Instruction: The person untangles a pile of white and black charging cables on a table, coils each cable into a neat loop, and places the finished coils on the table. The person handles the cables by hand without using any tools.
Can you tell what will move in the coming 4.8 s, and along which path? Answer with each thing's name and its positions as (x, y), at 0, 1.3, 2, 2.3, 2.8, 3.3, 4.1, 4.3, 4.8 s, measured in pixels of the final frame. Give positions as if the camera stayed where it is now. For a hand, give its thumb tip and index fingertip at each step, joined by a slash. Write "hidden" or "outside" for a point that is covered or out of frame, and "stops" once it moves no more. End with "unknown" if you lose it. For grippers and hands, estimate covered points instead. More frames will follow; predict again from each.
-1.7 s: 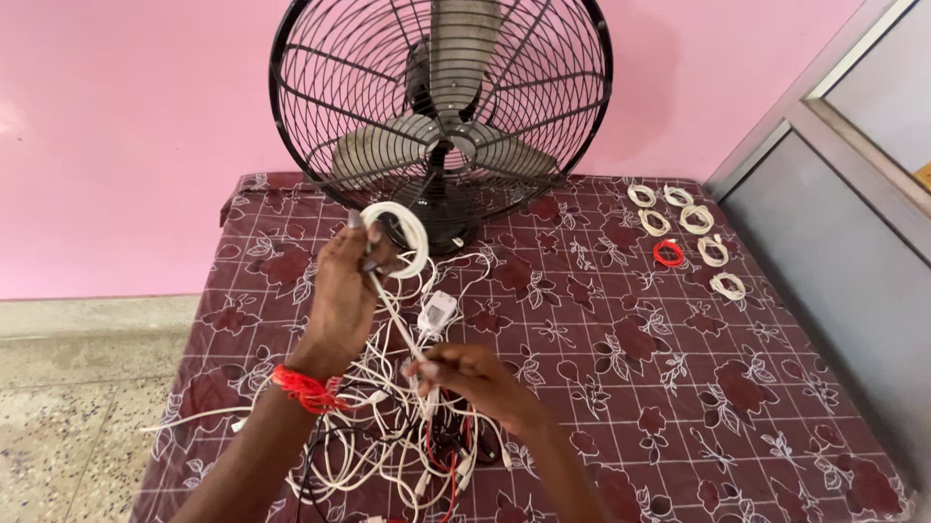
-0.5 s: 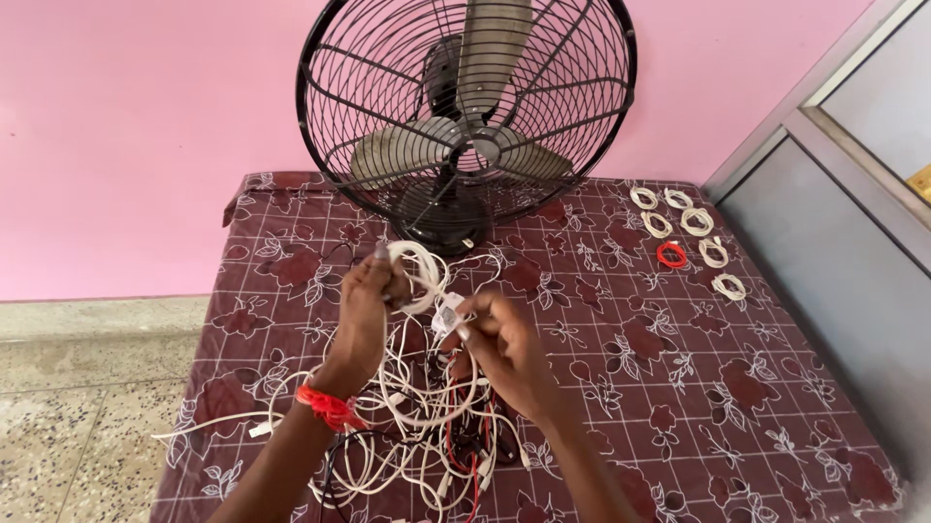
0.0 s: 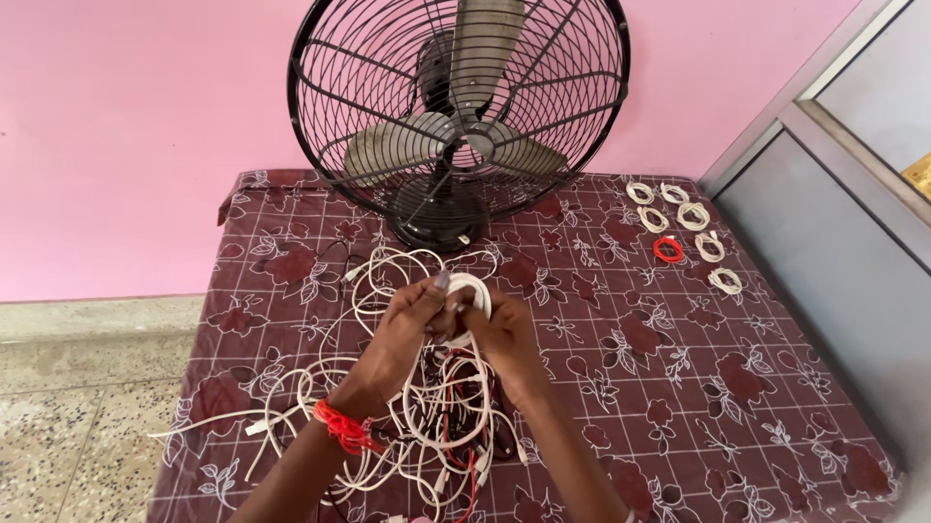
white charging cable: (464, 308) (443, 313) (453, 313) (464, 324) (459, 336) (434, 303) (433, 307) (433, 305) (445, 302)
left hand: (437, 280)/(442, 320) (421, 276)/(432, 310) (434, 278)/(440, 319) (458, 303)/(463, 337) (452, 335)/(446, 363) (434, 299)/(444, 323) (405, 279)/(415, 308) (406, 275)/(414, 303) (401, 278)/(415, 284)
right hand: (459, 313)/(448, 307) (548, 259)/(539, 249) (468, 298)/(476, 294) (468, 321)/(452, 297) (552, 205)/(555, 195) (442, 211)/(444, 202) (453, 283)/(445, 299) (444, 287)/(434, 278) (468, 300)/(459, 280)

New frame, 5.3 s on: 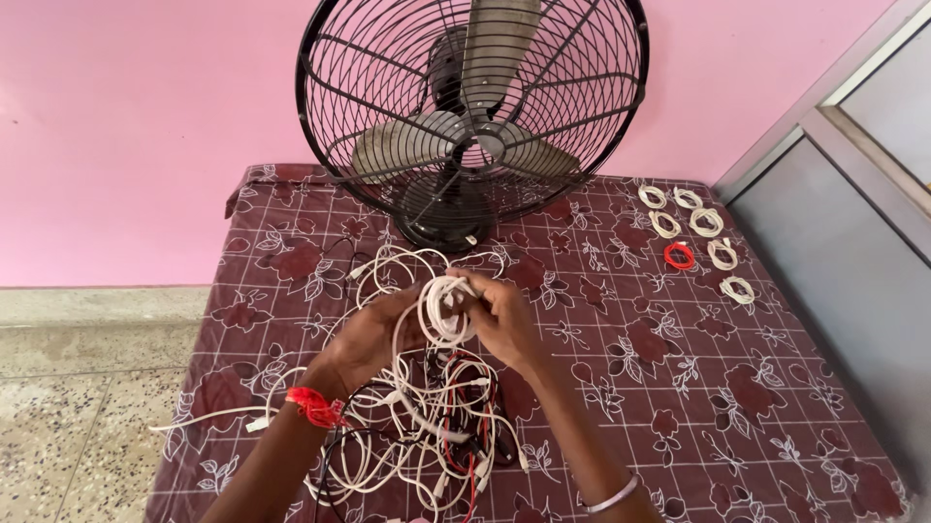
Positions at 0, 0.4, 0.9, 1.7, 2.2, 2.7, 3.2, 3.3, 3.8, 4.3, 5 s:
white charging cable: (445, 309) (452, 306) (445, 305) (383, 237) (398, 252) (411, 245) (427, 253) (429, 256) (434, 260) (415, 246) (417, 262)
left hand: (415, 288)/(446, 300) (427, 305)/(443, 304) (417, 300)/(429, 300) (349, 246)/(369, 234) (371, 260)/(385, 247) (381, 241)/(400, 234) (396, 252)/(413, 244) (404, 257)/(418, 250) (405, 251)/(425, 248) (383, 231)/(409, 231) (388, 255)/(407, 263)
right hand: (466, 301)/(451, 277) (461, 295)/(448, 264) (458, 317)/(452, 263) (436, 379)/(421, 346) (464, 311)/(446, 307) (447, 265)/(439, 296) (447, 263)/(453, 277) (448, 266)/(447, 271) (462, 283)/(444, 306) (469, 323)/(465, 335) (502, 291)/(496, 288)

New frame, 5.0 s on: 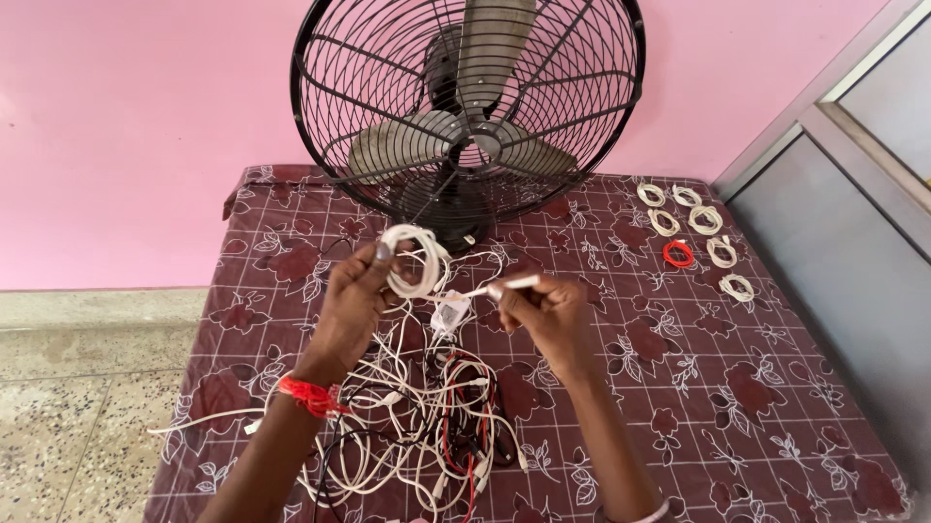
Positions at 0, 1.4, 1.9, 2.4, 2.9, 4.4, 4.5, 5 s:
white charging cable: (415, 261) (470, 297) (471, 305) (453, 305) (455, 309) (449, 326) (447, 327) (440, 330)
left hand: (386, 255)/(405, 263) (441, 285)/(461, 282) (444, 290)/(463, 302) (431, 283)/(454, 289) (433, 287)/(448, 281) (439, 295)/(441, 318) (439, 298)/(440, 320) (428, 310)/(439, 316)
right hand: (500, 290)/(494, 288) (495, 283)/(480, 267) (509, 256)/(504, 248) (488, 284)/(494, 247) (489, 293)/(483, 273) (463, 310)/(462, 312) (459, 314)/(463, 315) (462, 313)/(455, 293)

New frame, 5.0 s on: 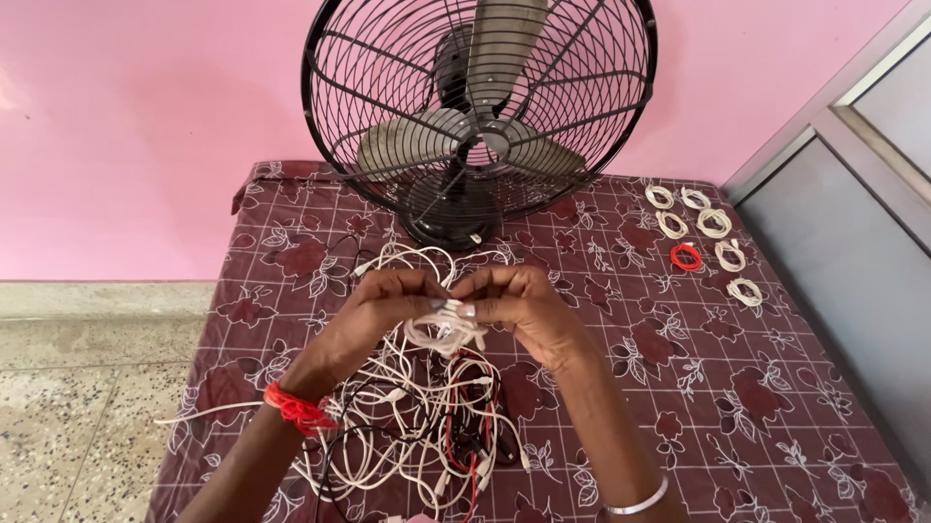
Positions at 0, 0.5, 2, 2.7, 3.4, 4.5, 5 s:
white charging cable: (444, 328) (446, 331) (458, 325) (458, 317) (489, 316) (721, 320) (728, 316)
left hand: (432, 308)/(443, 315) (428, 308)/(439, 297) (438, 309)/(446, 302) (440, 303)/(441, 291) (459, 306)/(462, 294) (661, 332)/(661, 318) (673, 329)/(670, 323)
right hand: (467, 312)/(459, 292) (459, 309)/(454, 297) (473, 293)/(470, 289) (472, 309)/(471, 288) (511, 309)/(501, 293) (727, 317)/(704, 314) (733, 316)/(714, 315)

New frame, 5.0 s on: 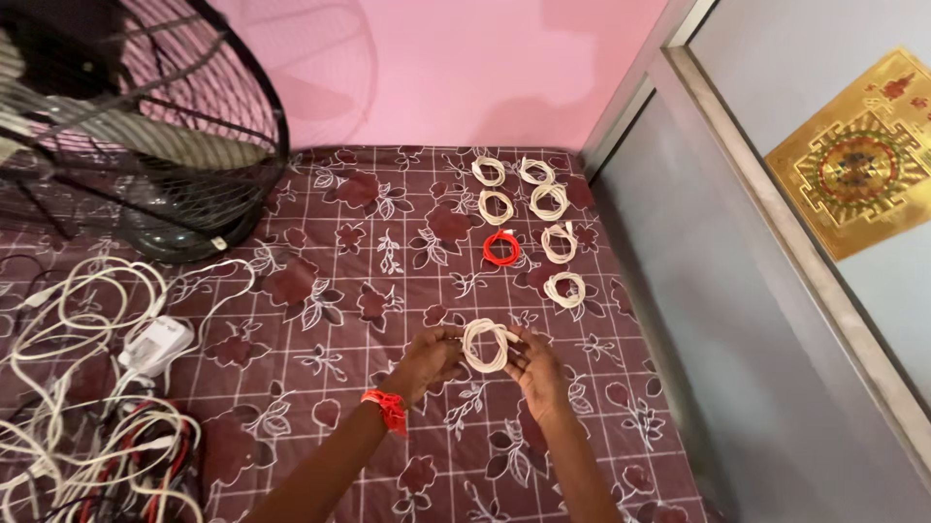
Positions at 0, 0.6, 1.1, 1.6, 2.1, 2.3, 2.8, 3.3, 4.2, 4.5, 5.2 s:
white charging cable: (486, 344) (507, 300) (515, 302) stops
black charging cable: (29, 453) (29, 453) (29, 453) (29, 453) (29, 453) (29, 453) (29, 453) outside outside outside outside
left hand: (457, 349)/(465, 339) (484, 312)/(487, 303) (461, 334)/(468, 320) (357, 313)/(370, 303) (105, 348)/(132, 334) outside/(25, 359) outside outside outside outside outside
right hand: (527, 333)/(512, 329) (539, 295)/(524, 292) (529, 312)/(533, 303) (467, 318)/(463, 300) (274, 335)/(263, 330) (204, 361)/(194, 358) (98, 435)/(93, 419) (75, 446)/(61, 409) outside outside (184, 398)/(197, 389)

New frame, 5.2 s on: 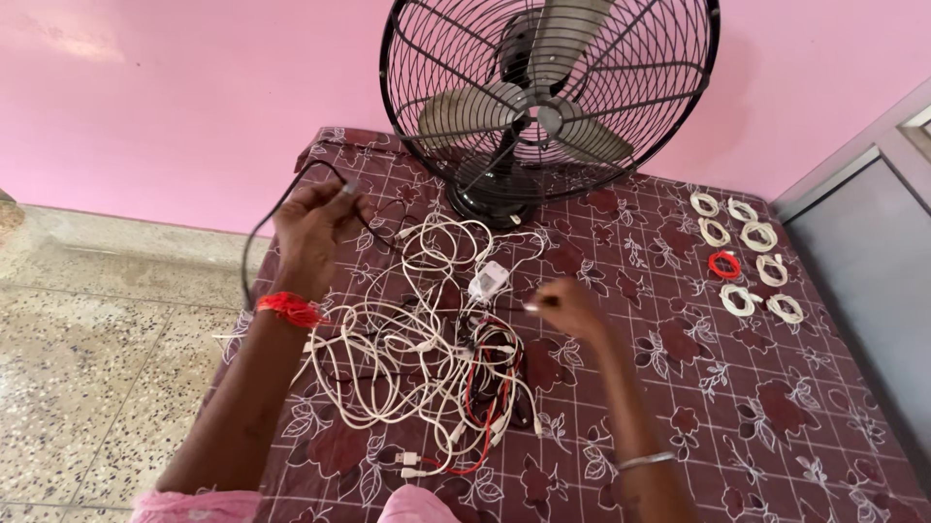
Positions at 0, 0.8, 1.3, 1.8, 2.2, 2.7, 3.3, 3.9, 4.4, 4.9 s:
black charging cable: (371, 232) (474, 285) (570, 281) (573, 290) (572, 304) (580, 292) (578, 290) (574, 281) (567, 285) (563, 289)
left hand: (346, 189)/(344, 184) (480, 276)/(480, 273) (475, 248)/(478, 218) (465, 235)/(468, 225) (489, 240)/(489, 237) (496, 234)/(503, 221) (497, 233)/(500, 216) (479, 211)/(490, 208) (450, 216)/(458, 211) (444, 221)/(456, 216)
right hand: (531, 314)/(532, 311) (457, 275)/(454, 272) (552, 246)/(544, 242) (543, 258)/(532, 256) (503, 248)/(494, 240) (508, 231)/(493, 243) (511, 232)/(505, 248) (513, 246)/(504, 248) (519, 237)/(506, 238) (509, 246)/(503, 238)

